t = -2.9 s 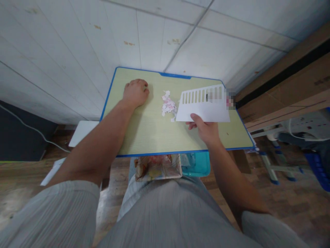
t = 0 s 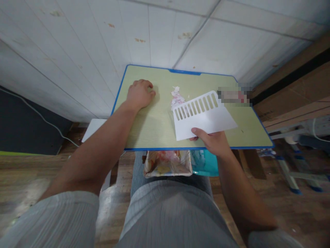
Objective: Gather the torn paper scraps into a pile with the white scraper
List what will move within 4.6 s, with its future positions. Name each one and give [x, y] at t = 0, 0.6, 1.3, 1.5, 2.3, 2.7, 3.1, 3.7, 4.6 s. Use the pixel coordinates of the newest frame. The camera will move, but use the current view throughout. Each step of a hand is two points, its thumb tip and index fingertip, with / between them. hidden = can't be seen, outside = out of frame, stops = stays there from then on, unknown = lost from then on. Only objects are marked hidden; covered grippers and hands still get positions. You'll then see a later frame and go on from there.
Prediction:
white slotted plastic scraper: [203, 116] [202, 120] [201, 106] [200, 107] [198, 114] [199, 114] [197, 117] [202, 107] [198, 114]
right hand: [189, 128]/[194, 133] [191, 131]/[196, 134] [187, 117]/[191, 128] [186, 119]/[191, 132] [187, 125]/[191, 127] [187, 128]/[192, 126] [190, 128]/[196, 120] [187, 117]/[191, 128] [187, 126]/[191, 126]

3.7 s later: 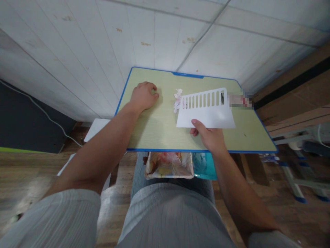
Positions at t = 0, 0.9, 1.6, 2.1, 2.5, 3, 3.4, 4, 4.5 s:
white slotted plastic scraper: [205, 110] [201, 116] [224, 109] [219, 95] [219, 95] [221, 107] [218, 112] [215, 112] [228, 117]
torn paper scrap: hidden hidden [189, 113] [189, 113] [189, 113] [188, 126] [187, 132] [186, 134] [197, 139]
torn paper scrap: hidden hidden hidden [187, 119] [187, 119] [186, 123] [185, 127] stops
right hand: [190, 120]/[194, 131] [189, 129]/[193, 128] [211, 114]/[215, 114] [209, 103]/[213, 102] [203, 102]/[208, 106] [207, 116]/[209, 124] [205, 122]/[209, 129] [200, 123]/[205, 132] [212, 125]/[218, 131]

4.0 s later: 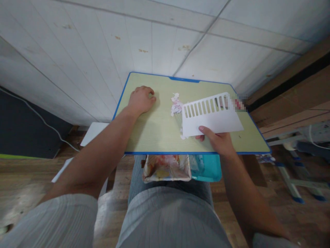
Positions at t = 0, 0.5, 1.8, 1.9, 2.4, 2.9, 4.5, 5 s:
white slotted plastic scraper: [210, 116] [222, 120] [218, 124] [217, 125] [218, 125] [221, 116] [206, 124] [207, 123]
torn paper scrap: [183, 137] [194, 142] [197, 149] [198, 151] [201, 152] hidden hidden hidden
torn paper scrap: [181, 131] [181, 131] [181, 131] [181, 131] [181, 131] [181, 131] [195, 153] hidden
right hand: [196, 127]/[201, 135] [208, 128]/[213, 134] [211, 132]/[215, 131] [211, 133]/[214, 131] [211, 132]/[214, 131] [205, 124]/[208, 129] [205, 131]/[208, 129] unknown

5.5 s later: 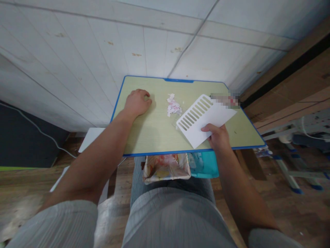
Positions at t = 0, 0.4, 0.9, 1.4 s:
white slotted plastic scraper: [204, 120] [205, 110] [208, 116] [218, 124]
torn paper scrap: [177, 127] [177, 127] [184, 136] [199, 150]
right hand: [201, 125]/[204, 124] [190, 120]/[194, 127] [195, 126]/[200, 131] [209, 131]/[213, 132]

